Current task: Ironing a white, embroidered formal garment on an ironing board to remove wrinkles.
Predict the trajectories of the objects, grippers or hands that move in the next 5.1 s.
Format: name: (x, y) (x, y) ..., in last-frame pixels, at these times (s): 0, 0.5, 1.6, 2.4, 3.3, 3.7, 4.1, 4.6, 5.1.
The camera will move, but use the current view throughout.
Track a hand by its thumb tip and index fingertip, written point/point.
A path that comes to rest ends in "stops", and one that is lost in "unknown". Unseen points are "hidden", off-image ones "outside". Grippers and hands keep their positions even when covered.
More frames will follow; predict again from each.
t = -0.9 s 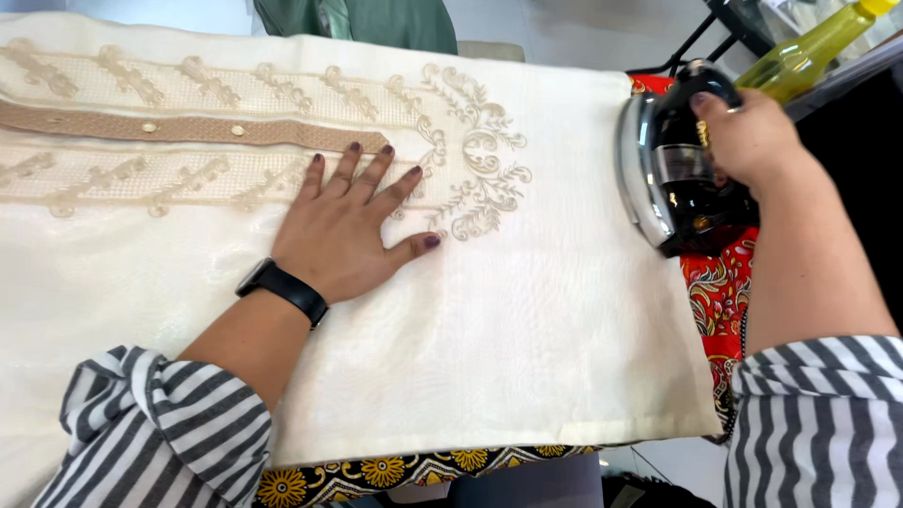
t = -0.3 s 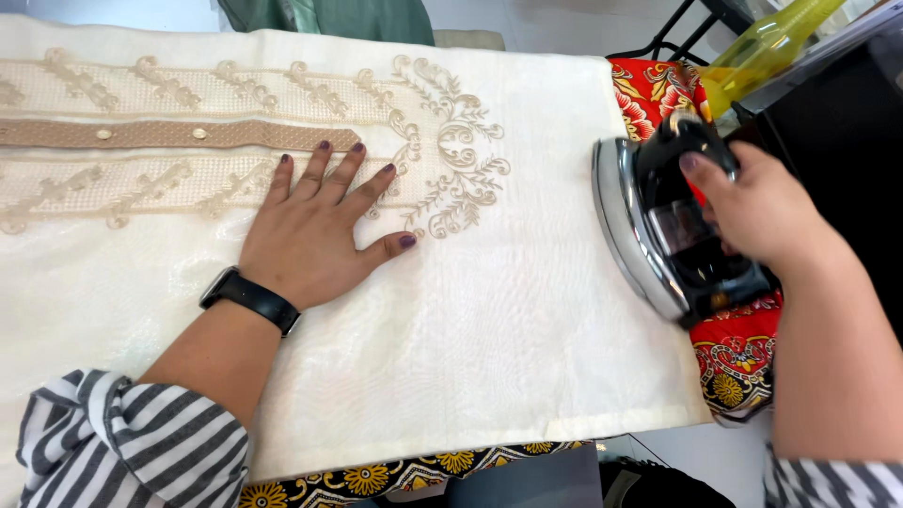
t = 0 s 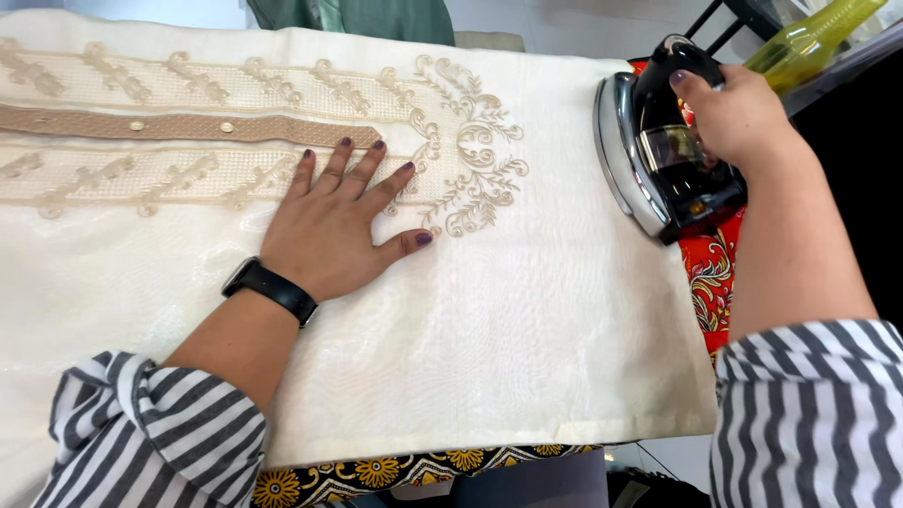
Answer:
black and chrome clothes iron: (666, 145) (685, 313) (654, 148) (636, 242) (589, 346) (588, 344) (587, 343) (576, 251) (546, 146)
left hand: (428, 235)/(408, 165) (429, 235)/(409, 165) (417, 238)/(403, 171) (414, 235)/(402, 170) (414, 233)/(404, 168) (416, 233)/(404, 168) (416, 232)/(404, 167) (413, 225)/(405, 168) (404, 224)/(403, 175)
right hand: (681, 77)/(691, 106) (697, 261)/(704, 279) (655, 80)/(686, 100) (633, 217)/(670, 208) (583, 357)/(649, 332) (583, 356)/(644, 330) (583, 353)/(643, 328) (555, 231)/(612, 227) (522, 86)/(572, 106)

